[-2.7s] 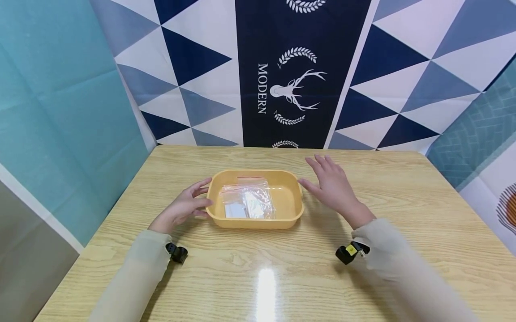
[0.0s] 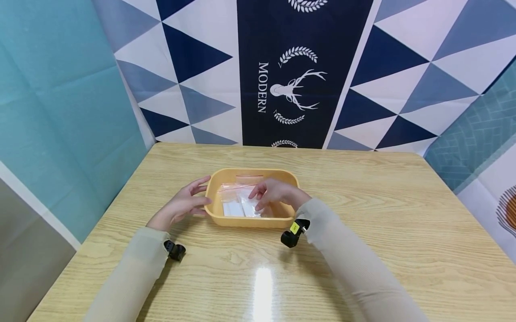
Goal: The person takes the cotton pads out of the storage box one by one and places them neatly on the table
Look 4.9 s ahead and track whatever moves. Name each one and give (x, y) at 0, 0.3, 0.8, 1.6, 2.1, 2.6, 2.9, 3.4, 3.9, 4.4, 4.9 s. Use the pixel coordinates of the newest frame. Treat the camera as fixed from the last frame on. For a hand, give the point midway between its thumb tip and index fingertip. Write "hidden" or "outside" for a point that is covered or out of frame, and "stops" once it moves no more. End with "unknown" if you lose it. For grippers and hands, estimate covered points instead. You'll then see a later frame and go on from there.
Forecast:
cotton pad in clear zip bag: (253, 205) (254, 205) (250, 205) (252, 200) (259, 195) (272, 191) (281, 191) (295, 191) (308, 192) (317, 193) (315, 197)
right hand: (262, 205) (264, 205) (259, 205) (266, 194) (273, 189) (287, 185) (296, 186) (310, 186) (322, 188) (332, 188) (329, 194)

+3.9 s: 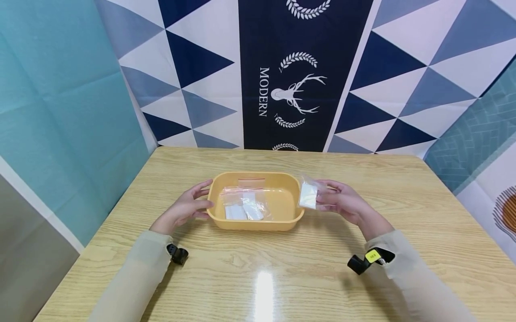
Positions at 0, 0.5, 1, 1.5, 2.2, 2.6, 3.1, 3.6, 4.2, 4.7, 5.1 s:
right hand: (323, 190) (332, 190) (330, 197) (331, 194) (343, 186) (341, 183) (334, 178) (327, 175) (322, 171) (313, 167) (307, 164)

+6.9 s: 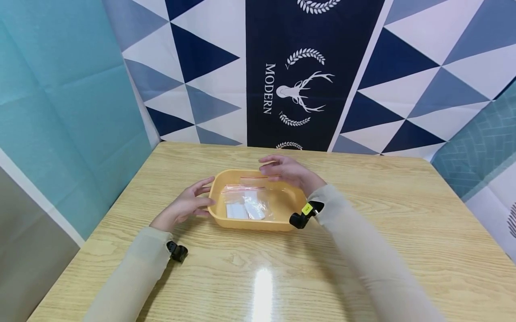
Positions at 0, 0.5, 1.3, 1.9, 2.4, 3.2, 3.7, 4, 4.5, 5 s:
cotton pad in clear zip bag: (256, 207) (256, 207) (255, 208) (257, 205) (262, 199) (279, 197) (295, 199) (305, 205) (319, 218) (324, 228)
right hand: (270, 167) (261, 189) (263, 206) (264, 200) (269, 193) (287, 189) (304, 192) (314, 198) (328, 211) (333, 222)

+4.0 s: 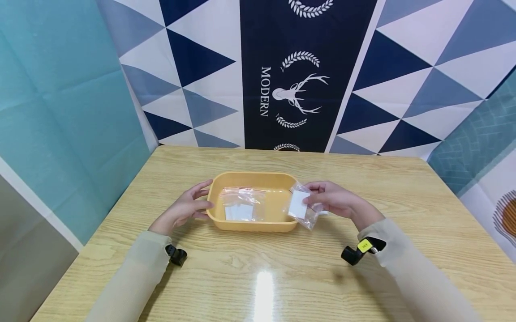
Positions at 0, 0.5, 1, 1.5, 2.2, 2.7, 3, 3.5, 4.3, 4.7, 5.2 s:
cotton pad in clear zip bag: (302, 206) (317, 217) (321, 227) (322, 236) (313, 249) (316, 252) stops
right hand: (310, 198) (325, 211) (329, 222) (330, 221) (330, 220) (329, 225) (329, 220) (330, 197) (311, 179) (299, 173) (286, 171)

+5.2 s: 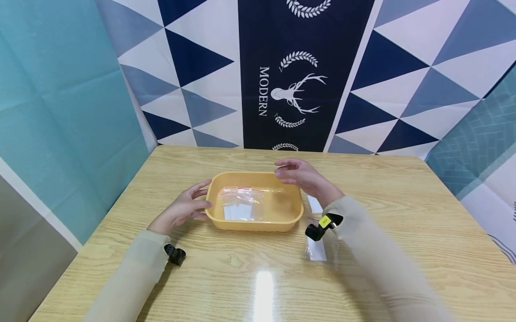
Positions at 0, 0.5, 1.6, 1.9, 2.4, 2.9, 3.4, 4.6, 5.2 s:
cotton pad in clear zip bag: (244, 208) (244, 208) (244, 208) (243, 210) (244, 209) (239, 203) (244, 193) (286, 197) (323, 201)
right hand: (285, 170) (271, 169) (251, 192) (252, 196) (254, 208) (250, 198) (253, 186) (295, 186) (331, 190)

